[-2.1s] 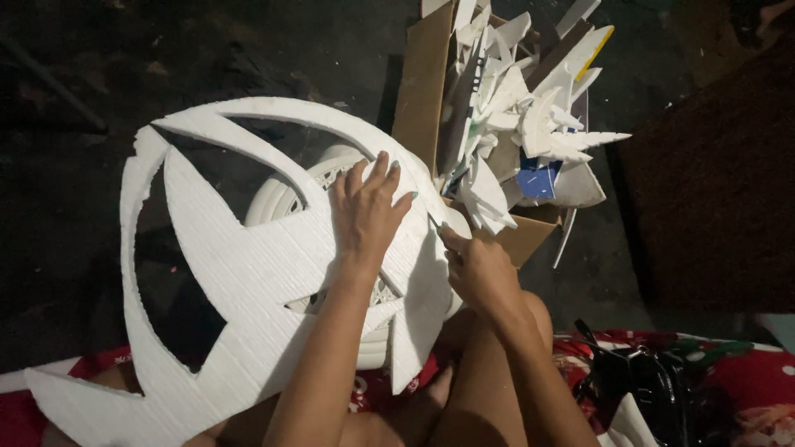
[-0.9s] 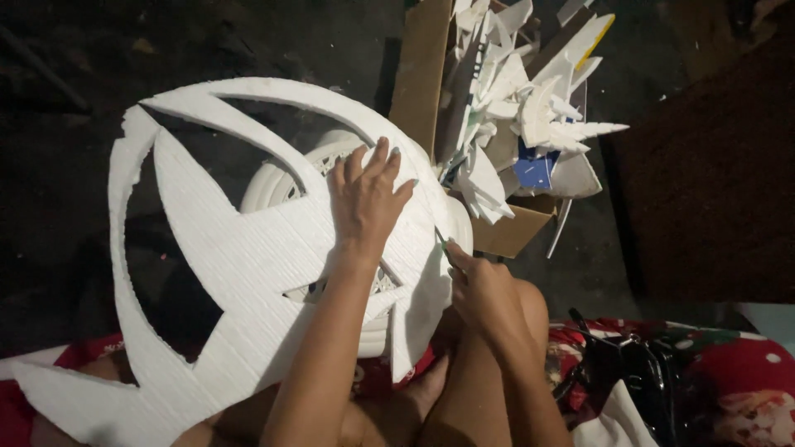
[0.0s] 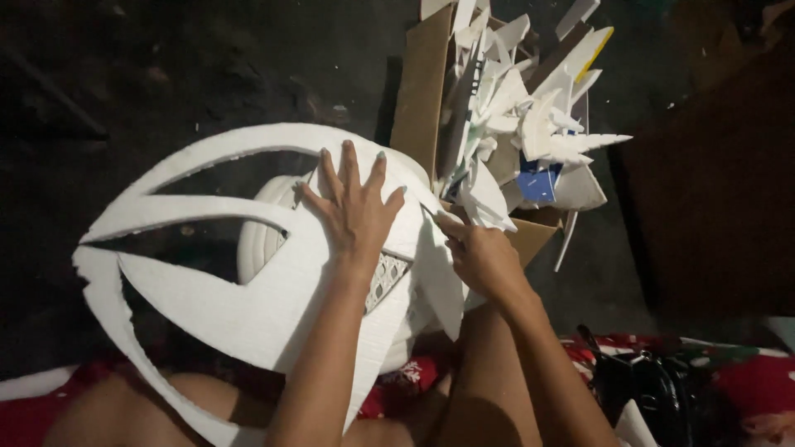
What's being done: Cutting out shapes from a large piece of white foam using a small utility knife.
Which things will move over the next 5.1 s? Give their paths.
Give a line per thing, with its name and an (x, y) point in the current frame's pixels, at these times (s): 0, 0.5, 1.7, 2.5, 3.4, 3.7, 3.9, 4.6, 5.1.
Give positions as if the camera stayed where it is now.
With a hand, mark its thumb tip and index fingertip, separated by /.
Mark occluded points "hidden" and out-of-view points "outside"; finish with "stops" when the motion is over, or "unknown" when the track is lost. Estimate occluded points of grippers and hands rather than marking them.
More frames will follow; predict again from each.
green utility knife: (436, 219) (436, 223) (441, 251) (452, 264) (395, 207) (380, 173) (372, 171) (369, 175) (365, 171)
left hand: (398, 191)/(383, 164) (397, 189)/(381, 161) (399, 191)/(382, 163) (392, 183)/(385, 158) (357, 224)/(339, 193) (357, 221)/(344, 193) (356, 222)/(343, 194) (354, 223)/(342, 195) (345, 226)/(344, 196)
right hand: (451, 246)/(440, 231) (451, 252)/(441, 237) (450, 282)/(445, 257) (473, 307)/(464, 271) (405, 248)/(400, 202) (388, 210)/(384, 173) (384, 205)/(379, 173) (384, 209)/(374, 176) (380, 201)/(369, 175)

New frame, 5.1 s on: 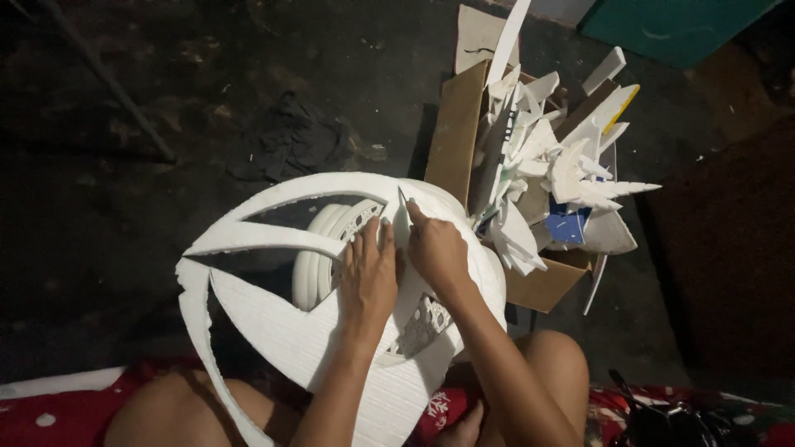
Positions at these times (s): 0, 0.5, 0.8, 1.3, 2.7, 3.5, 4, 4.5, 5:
green utility knife: (407, 204) (408, 205) (413, 213) (416, 227) (425, 264) (431, 285) (432, 301) (436, 309) (436, 309)
right hand: (420, 231)/(410, 208) (419, 232)/(412, 213) (423, 238)/(417, 218) (426, 252)/(421, 232) (432, 303)/(428, 269) (441, 321)/(432, 291) (443, 342)/(434, 307) (446, 358)/(438, 314) (446, 370)/(438, 310)

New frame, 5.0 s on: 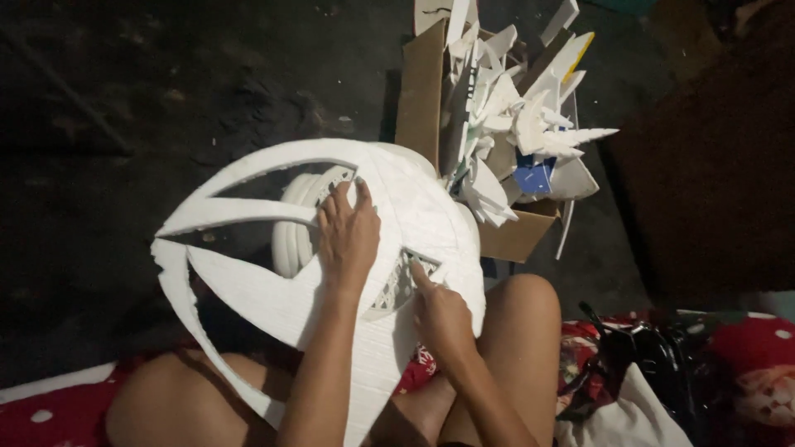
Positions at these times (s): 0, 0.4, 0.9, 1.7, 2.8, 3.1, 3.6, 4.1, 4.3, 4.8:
large white foam cutout: (311, 288) (311, 288) (308, 275) (318, 205) (318, 202) (320, 197) (314, 189) (313, 194) stops
green utility knife: (412, 261) (414, 260) (493, 225) (470, 192) (467, 214) (485, 185) (462, 206) (450, 203) (450, 205) (447, 209)
left hand: (370, 210)/(358, 183) (371, 211)/(359, 183) (412, 243)/(365, 182) (365, 263)/(356, 253) (350, 256)/(358, 266) (362, 263)/(362, 265) (352, 239)/(328, 250) (349, 240)/(326, 253) stops
right hand: (427, 316)/(414, 262) (428, 314)/(416, 262) (495, 249)/(488, 244) (446, 203)/(450, 202) (444, 226)/(442, 226) (465, 195)/(456, 201) (427, 214)/(435, 206) (426, 212)/(430, 208) (425, 215)/(428, 210) (422, 215)/(435, 200)

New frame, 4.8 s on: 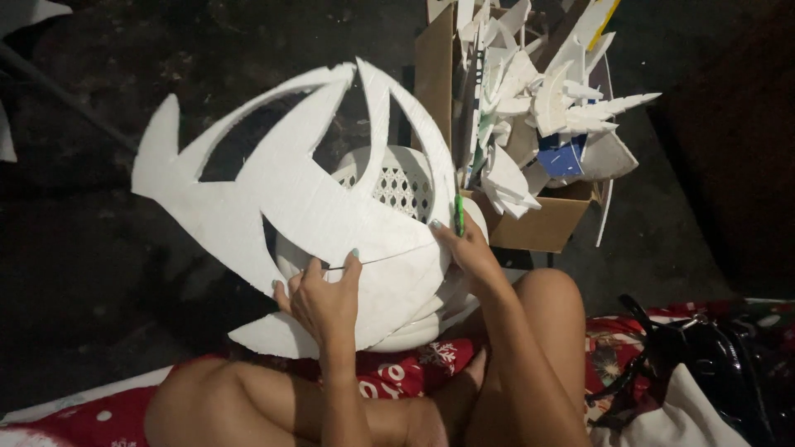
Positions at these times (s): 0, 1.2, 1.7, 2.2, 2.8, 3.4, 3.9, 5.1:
large white foam cutout: (325, 217) (348, 214) (359, 223) (357, 220) (361, 219) (356, 222) (331, 234) (340, 243)
green utility knife: (460, 214) (495, 220) (513, 184) (492, 266) (499, 266) (510, 245) (490, 261) (543, 226)
curved triangular foam piece: hidden hidden (454, 242) (448, 231) (457, 232) (451, 223) (431, 204) (481, 186)
left hand: (352, 260)/(334, 274) (363, 263)/(349, 270) (404, 278)/(400, 278) (405, 259)/(407, 264) (441, 260)/(419, 251) (444, 242)/(436, 245) (416, 220)/(415, 225) (441, 225)/(435, 223)
right hand: (431, 223)/(449, 205) (463, 227)/(473, 240) (495, 189)/(494, 201) (462, 270)/(469, 280) (469, 274)/(479, 289) (476, 257)/(490, 269) (458, 276)/(472, 286) (506, 240)/(517, 230)

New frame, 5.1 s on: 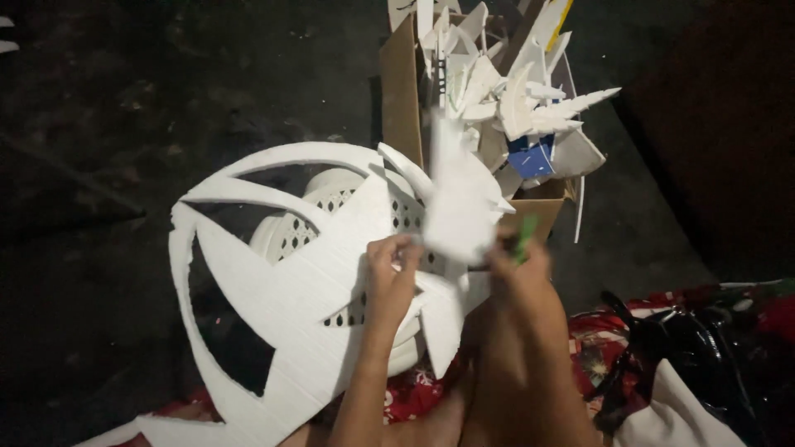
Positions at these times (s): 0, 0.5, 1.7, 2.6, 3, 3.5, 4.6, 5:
large white foam cutout: (317, 271) (325, 263) (305, 277) (360, 258) (338, 291) (350, 276) (329, 254) (327, 258)
green utility knife: (524, 236) (544, 189) (493, 305) (507, 254) (479, 179) (478, 166) (412, 266) (424, 282)
curved triangular foam piece: (460, 199) hidden hidden hidden hidden hidden (368, 260) (372, 279)
left hand: (420, 245)/(414, 242) (411, 267)/(420, 241) (221, 404)/(199, 377) (368, 382)/(372, 351) (308, 395)/(291, 330) (325, 370)/(303, 322) (365, 298)/(354, 270) (353, 311)/(344, 292)
right hand: (488, 253)/(498, 240) (526, 194)/(529, 198) (476, 325)/(474, 306) (497, 276)/(497, 258) (473, 197)/(488, 193) (460, 187)/(486, 164) (406, 291)/(406, 259) (411, 306)/(413, 275)

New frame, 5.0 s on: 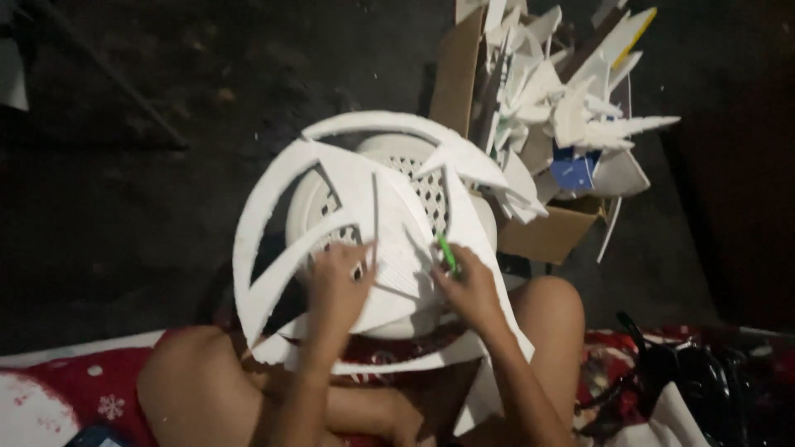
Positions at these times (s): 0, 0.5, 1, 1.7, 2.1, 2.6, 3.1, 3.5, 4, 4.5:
green utility knife: (447, 255) (459, 243) (400, 186) (395, 190) (400, 197) (411, 211) (425, 239) (439, 275) (439, 305) (441, 334)
left hand: (379, 268)/(374, 249) (409, 260)/(394, 211) (406, 256)/(393, 208) (398, 260)/(388, 204) (396, 260)/(387, 208) (400, 257)/(388, 207) (411, 257)/(387, 206) (413, 259)/(389, 207) stops
right hand: (431, 274)/(438, 247) (462, 273)/(458, 239) (411, 211)/(404, 185) (414, 209)/(400, 194) (420, 214)/(407, 201) (430, 230)/(419, 217) (443, 264)/(434, 243) (459, 309)/(447, 279) (442, 351)/(441, 308) (457, 380)/(446, 339)

